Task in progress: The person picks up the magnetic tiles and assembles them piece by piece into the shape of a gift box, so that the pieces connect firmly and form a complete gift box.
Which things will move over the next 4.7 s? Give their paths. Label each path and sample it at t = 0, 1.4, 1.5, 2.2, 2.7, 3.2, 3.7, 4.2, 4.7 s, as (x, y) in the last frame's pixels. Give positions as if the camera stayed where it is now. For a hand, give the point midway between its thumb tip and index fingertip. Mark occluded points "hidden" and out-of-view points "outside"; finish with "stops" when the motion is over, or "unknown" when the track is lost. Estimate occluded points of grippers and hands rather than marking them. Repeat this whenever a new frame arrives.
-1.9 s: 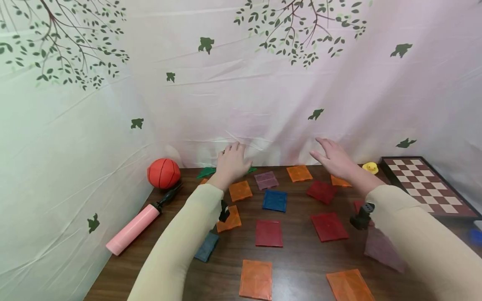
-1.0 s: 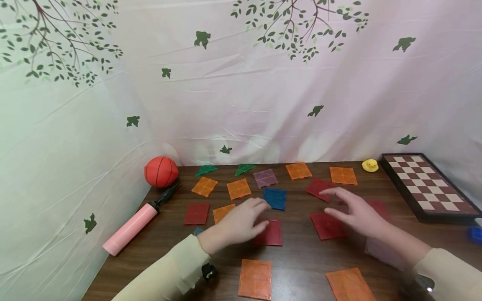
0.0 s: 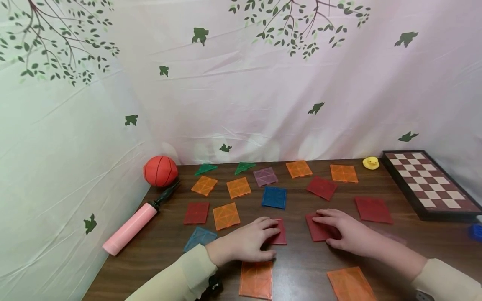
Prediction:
red square tile: (322, 227) (306, 231) stops
red square tile: (322, 188) (322, 188) (320, 185) (312, 193) (303, 203) (300, 207) stops
left hand: (282, 244) (295, 253) stops
right hand: (323, 234) (317, 204) (320, 196) (314, 199) (308, 209) (306, 214) (305, 227) (302, 229) unknown

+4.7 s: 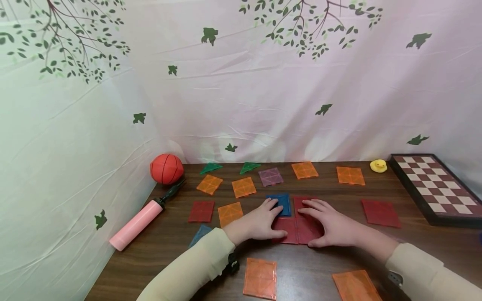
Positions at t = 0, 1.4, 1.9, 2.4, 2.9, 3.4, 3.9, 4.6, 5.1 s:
red square tile: (381, 213) (377, 213) (361, 210) (335, 209) (331, 208) stops
purple square tile: (390, 252) (390, 252) (390, 252) (390, 252) (390, 252) (389, 249) (387, 246) (352, 237) (339, 235)
left hand: (289, 222) (304, 234) unknown

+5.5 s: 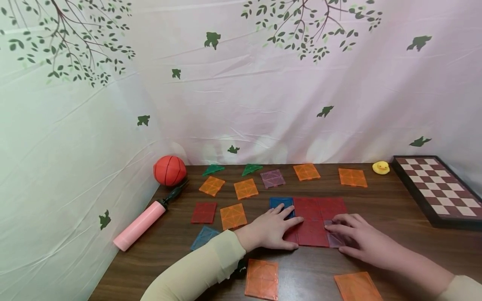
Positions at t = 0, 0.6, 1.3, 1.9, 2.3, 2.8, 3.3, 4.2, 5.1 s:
orange square tile: (233, 217) (233, 217) (244, 220) (258, 229) (262, 231) stops
orange square tile: (246, 189) (246, 189) (246, 189) (246, 189) (246, 189) (249, 189) (255, 200) (259, 207) (259, 205)
left hand: (306, 234) (263, 220) (255, 242) (268, 255) (261, 226) (254, 203) (260, 216) (264, 223) (276, 230)
right hand: (336, 241) (332, 236) (330, 236) (330, 236) (330, 236) (330, 236) (330, 235) (330, 235) (316, 180)

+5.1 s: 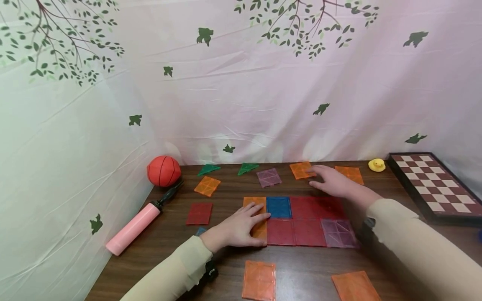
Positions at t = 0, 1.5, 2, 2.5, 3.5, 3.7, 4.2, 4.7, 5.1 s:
orange square tile: (301, 171) (296, 186) hidden hidden (301, 187) stops
purple square tile: (269, 177) (269, 177) (269, 177) (273, 179) (278, 188) stops
right hand: (313, 179) (300, 197) (286, 186) (285, 191) (293, 205) (299, 213) (319, 224) unknown

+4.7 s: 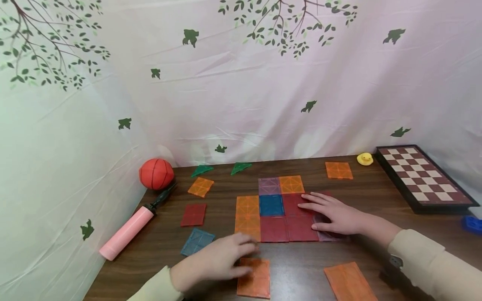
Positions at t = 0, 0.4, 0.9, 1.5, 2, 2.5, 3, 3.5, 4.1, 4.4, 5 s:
orange square tile: (255, 278) (255, 277) (273, 267) (277, 258) (277, 258) (277, 258) (277, 258) (277, 258) (277, 258) (277, 258) (281, 260)
orange square tile: (349, 283) (349, 283) (349, 283) (349, 283) (349, 283) (349, 283) (349, 283) (339, 281) (305, 260) (305, 260) (309, 258)
left hand: (260, 263) (260, 293) (276, 281) (281, 272) (276, 252) (268, 224) unknown

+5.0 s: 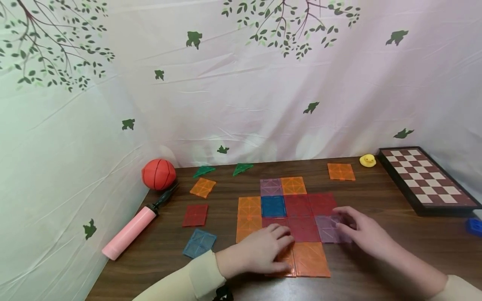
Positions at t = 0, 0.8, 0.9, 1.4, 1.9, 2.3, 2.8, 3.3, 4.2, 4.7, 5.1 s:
red square tile: (323, 204) (323, 202) (323, 201) (319, 198) (314, 197) stops
purple square tile: (331, 229) (333, 226) (333, 225) (328, 222) (322, 221) stops
orange square tile: (248, 228) (248, 228) (248, 228) (248, 228) (248, 228) (248, 228) (248, 228) (248, 229) (249, 226) (256, 222) (260, 219)
orange square tile: (249, 207) (249, 207) (249, 207) (249, 207) (249, 207) (249, 207) (249, 207) (249, 207) (250, 205) (255, 200) (259, 198)
orange square tile: (283, 261) (284, 259) (283, 257) hidden hidden hidden (278, 238) stops
orange square tile: (311, 259) (312, 259) (312, 257) (314, 249) (313, 239) (311, 237) stops
left hand: (297, 254) (306, 265) (306, 263) (310, 255) (314, 250) (312, 246) (293, 220) (244, 204) (242, 205) (255, 209) (264, 211)
right hand: (337, 221) (342, 209) (341, 207) (335, 198) (326, 198) (322, 199) stops

